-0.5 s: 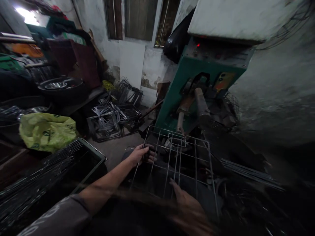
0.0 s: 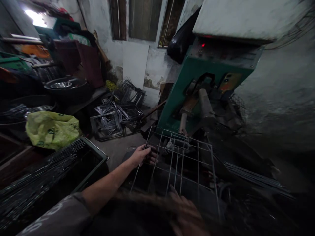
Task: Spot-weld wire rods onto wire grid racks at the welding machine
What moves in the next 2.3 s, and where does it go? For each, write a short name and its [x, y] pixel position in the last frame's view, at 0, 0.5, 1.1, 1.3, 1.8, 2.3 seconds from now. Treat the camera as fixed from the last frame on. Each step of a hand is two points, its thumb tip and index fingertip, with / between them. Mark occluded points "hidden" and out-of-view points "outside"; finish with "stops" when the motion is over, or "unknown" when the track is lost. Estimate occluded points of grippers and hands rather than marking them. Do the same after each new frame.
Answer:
wire grid rack: [176, 167] [176, 167] [183, 155] [185, 154] [185, 157] [181, 127]
left hand: [152, 148]/[153, 149] [154, 145]/[154, 146] [162, 136]/[163, 137] [162, 136]/[163, 137] [162, 134]/[163, 135] [162, 116]/[162, 116]
right hand: [179, 221]/[168, 195] [173, 218]/[165, 194] [180, 197]/[175, 178] [181, 196]/[176, 177] [186, 193]/[182, 171] [196, 150]/[196, 140]

